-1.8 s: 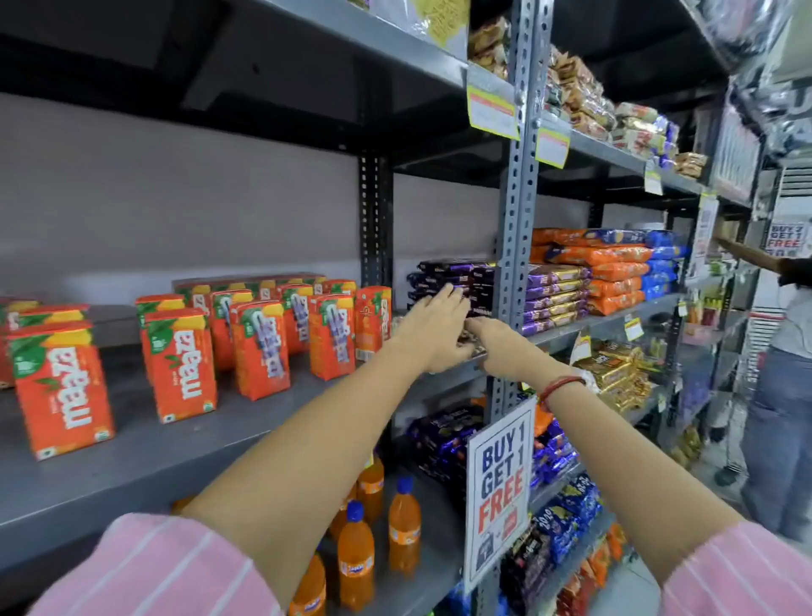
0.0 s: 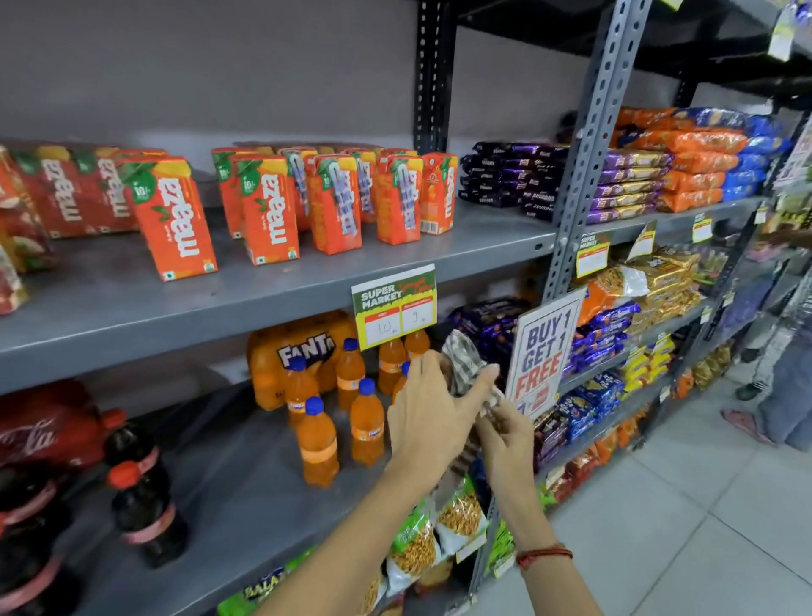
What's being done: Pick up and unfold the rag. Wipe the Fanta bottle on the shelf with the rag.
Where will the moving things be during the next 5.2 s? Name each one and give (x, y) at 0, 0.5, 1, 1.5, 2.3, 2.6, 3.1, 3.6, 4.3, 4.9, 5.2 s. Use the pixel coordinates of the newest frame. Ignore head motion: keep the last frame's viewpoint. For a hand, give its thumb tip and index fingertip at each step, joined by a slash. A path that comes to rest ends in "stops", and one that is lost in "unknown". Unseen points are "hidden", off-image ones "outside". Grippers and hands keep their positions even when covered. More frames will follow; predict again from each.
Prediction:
black and white checkered rag: (467, 381) (387, 504) (400, 548) (428, 566) (406, 515) (369, 556) (351, 423) (334, 452) (346, 504) (335, 477) (346, 504)
left hand: (496, 366)/(455, 376) (381, 445)/(374, 465) (355, 495)/(368, 484) (385, 504)/(394, 545) (394, 497)/(396, 485) (338, 417)/(340, 403) (319, 402)/(327, 390) (316, 403)/(324, 386) (316, 404)/(324, 387) (315, 405)/(324, 387) (318, 413)/(322, 386)
right hand: (477, 417)/(465, 406) (414, 529)/(417, 451) (389, 511)/(389, 491) (392, 521)/(399, 474) (406, 512)/(407, 508) (368, 516)/(363, 520) (304, 439)/(327, 428) (297, 516)/(303, 459) (326, 536)/(324, 499) (314, 540)/(309, 492) (321, 549)/(312, 509)

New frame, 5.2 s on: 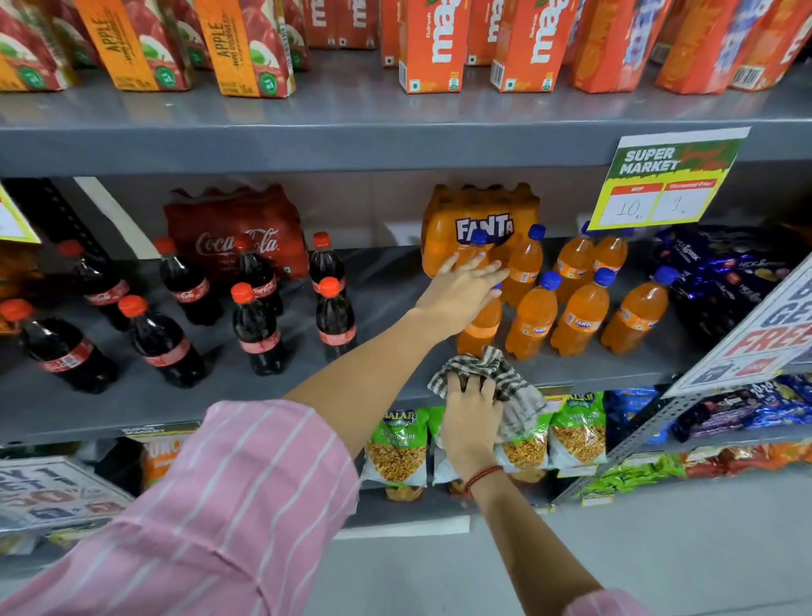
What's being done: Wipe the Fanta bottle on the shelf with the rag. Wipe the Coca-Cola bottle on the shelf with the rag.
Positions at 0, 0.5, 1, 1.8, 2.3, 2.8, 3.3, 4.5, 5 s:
black and white checkered rag: (492, 384) (446, 372) (345, 310) (346, 348) (379, 362) (376, 356) (353, 422) (277, 329) (272, 363)
left hand: (494, 290)/(503, 265) (367, 276)/(367, 253) (323, 281)/(336, 266) (328, 282)/(340, 271) (328, 284)/(338, 269) (326, 284)/(338, 269) (329, 278)/(331, 265) (243, 288)/(247, 271) (243, 286)/(246, 270)
right hand: (460, 410)/(459, 375) (437, 368)/(445, 366) (330, 344)/(336, 314) (338, 395)/(323, 368) (392, 351)/(379, 355) (352, 330)/(356, 316) (355, 379)/(354, 393) (254, 392)/(239, 353) (266, 412)/(253, 407)

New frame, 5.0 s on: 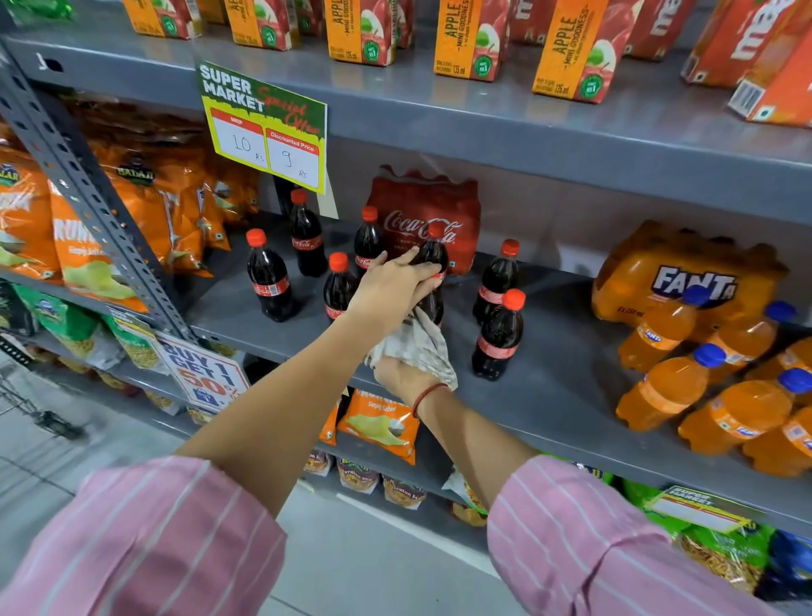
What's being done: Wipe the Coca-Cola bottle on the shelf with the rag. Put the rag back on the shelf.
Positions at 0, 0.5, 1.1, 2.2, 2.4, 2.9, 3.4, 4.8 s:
black and white checkered rag: (416, 348) (465, 390) (431, 331) (461, 416) (508, 417) (545, 396) (608, 376) outside
left hand: (435, 274)/(437, 259) (433, 275)/(437, 257) (429, 278)/(435, 258) (443, 292)/(442, 260) (467, 288)/(482, 288) (530, 372)/(507, 317) (542, 372)/(574, 339) outside
right hand: (399, 392)/(387, 382) (431, 378)/(429, 371) (423, 345)/(442, 297) (475, 382)/(454, 368) (523, 369)/(512, 355) (595, 346)/(566, 355) (621, 421)/(648, 350) outside

